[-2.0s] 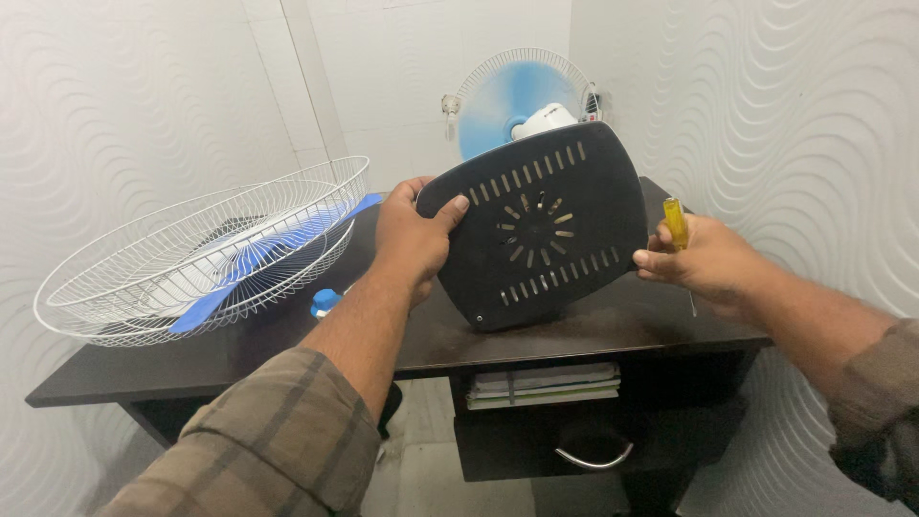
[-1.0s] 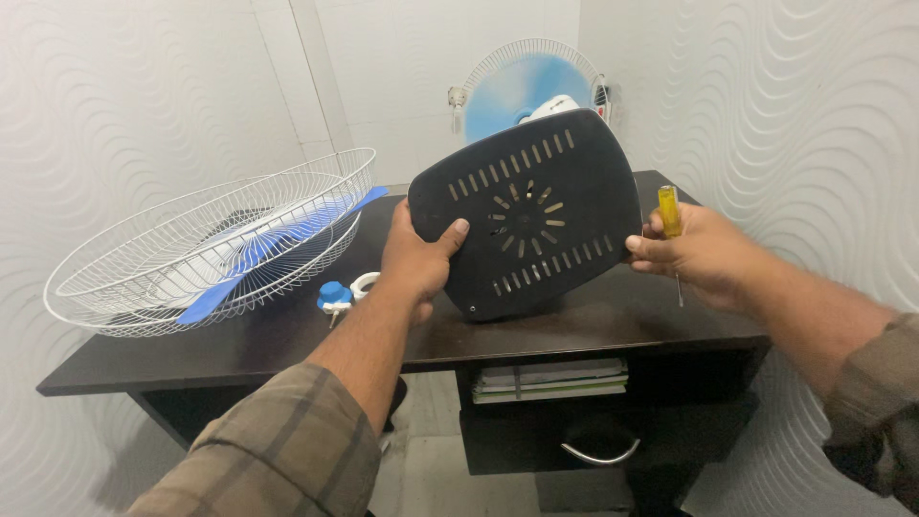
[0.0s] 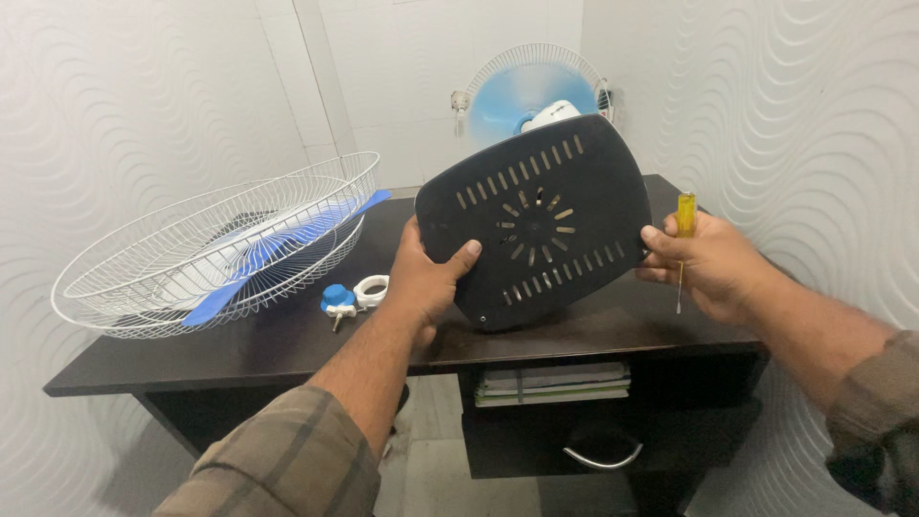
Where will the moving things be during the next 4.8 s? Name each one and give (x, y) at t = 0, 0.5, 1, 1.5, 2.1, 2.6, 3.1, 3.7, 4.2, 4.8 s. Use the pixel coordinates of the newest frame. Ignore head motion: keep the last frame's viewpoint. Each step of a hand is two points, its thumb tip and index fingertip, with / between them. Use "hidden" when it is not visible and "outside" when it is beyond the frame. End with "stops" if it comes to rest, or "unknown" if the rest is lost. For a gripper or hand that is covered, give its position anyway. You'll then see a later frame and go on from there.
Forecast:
table fan body with black slotted base: (534, 225) (534, 225) (532, 223) (531, 224) (535, 225) (519, 224) (518, 224) (514, 221) (499, 222) (506, 225)
yellow-handled screwdriver: (685, 225) (686, 228) (729, 243) (727, 238) (700, 184) (674, 164) (658, 196) (653, 198) (651, 189) (684, 160)
left hand: (477, 249)/(434, 213) (477, 244)/(428, 219) (498, 240)/(411, 194) (471, 235)/(404, 181) (495, 270)/(422, 219) (489, 281)/(417, 232) (489, 282)/(418, 228) (483, 266)/(402, 224) (486, 265)/(404, 218) (481, 218)/(445, 190)
right hand: (649, 229)/(667, 231) (670, 201)/(646, 234) (752, 196)/(715, 235) (702, 223)/(690, 231) (647, 185)/(672, 182) (619, 162)/(648, 155) (610, 199)/(634, 193) (604, 205)/(629, 195) (604, 194)/(625, 187) (646, 155)/(646, 158)

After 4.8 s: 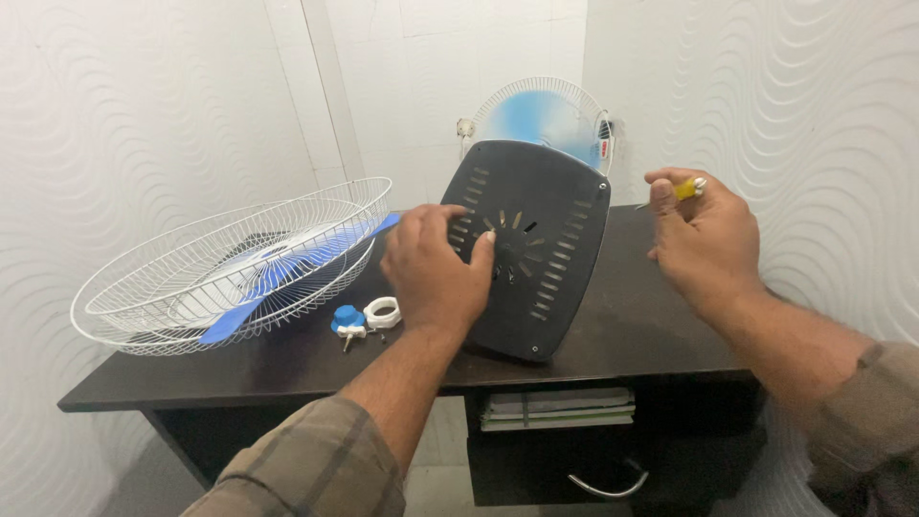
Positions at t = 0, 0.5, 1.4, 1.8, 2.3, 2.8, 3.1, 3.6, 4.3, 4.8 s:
yellow-handled screwdriver: (686, 190) (644, 199) (613, 203) (601, 191) (595, 169) (587, 165) (587, 161) (590, 159) stops
left hand: (490, 242)/(455, 214) (582, 214)/(572, 200) (599, 214)/(588, 204) (618, 209)/(611, 176) (585, 173)/(605, 158) (605, 173)/(588, 157) (601, 167)/(592, 154) (593, 164)/(602, 148) (597, 168)/(589, 153) (613, 171)/(589, 154)
right hand: (649, 184)/(649, 187) (613, 206)/(618, 180) (600, 211)/(597, 187) (604, 216)/(585, 175) (590, 190)/(586, 169) (586, 183)/(597, 172) (621, 172)/(621, 144) (594, 183)/(589, 170) (595, 181)/(590, 156) (593, 178)/(600, 168)

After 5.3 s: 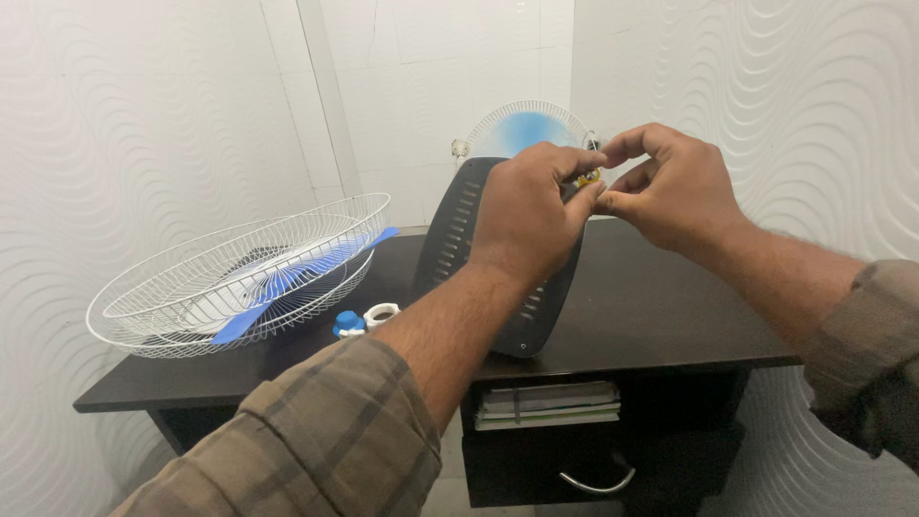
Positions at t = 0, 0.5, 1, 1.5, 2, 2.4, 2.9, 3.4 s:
left hand: (598, 182)/(600, 163) (603, 190)/(588, 156) (595, 186)/(590, 170) (612, 193)/(586, 184) (596, 194)/(590, 175) (601, 185)/(584, 174) (600, 188)/(576, 166) (598, 188)/(585, 165)
right hand: (593, 200)/(614, 157) (595, 195)/(596, 179) (589, 205)/(587, 175) (595, 198)/(603, 190) (595, 200)/(589, 183) (594, 198)/(599, 186) (593, 193)/(593, 184) (591, 192)/(588, 178)

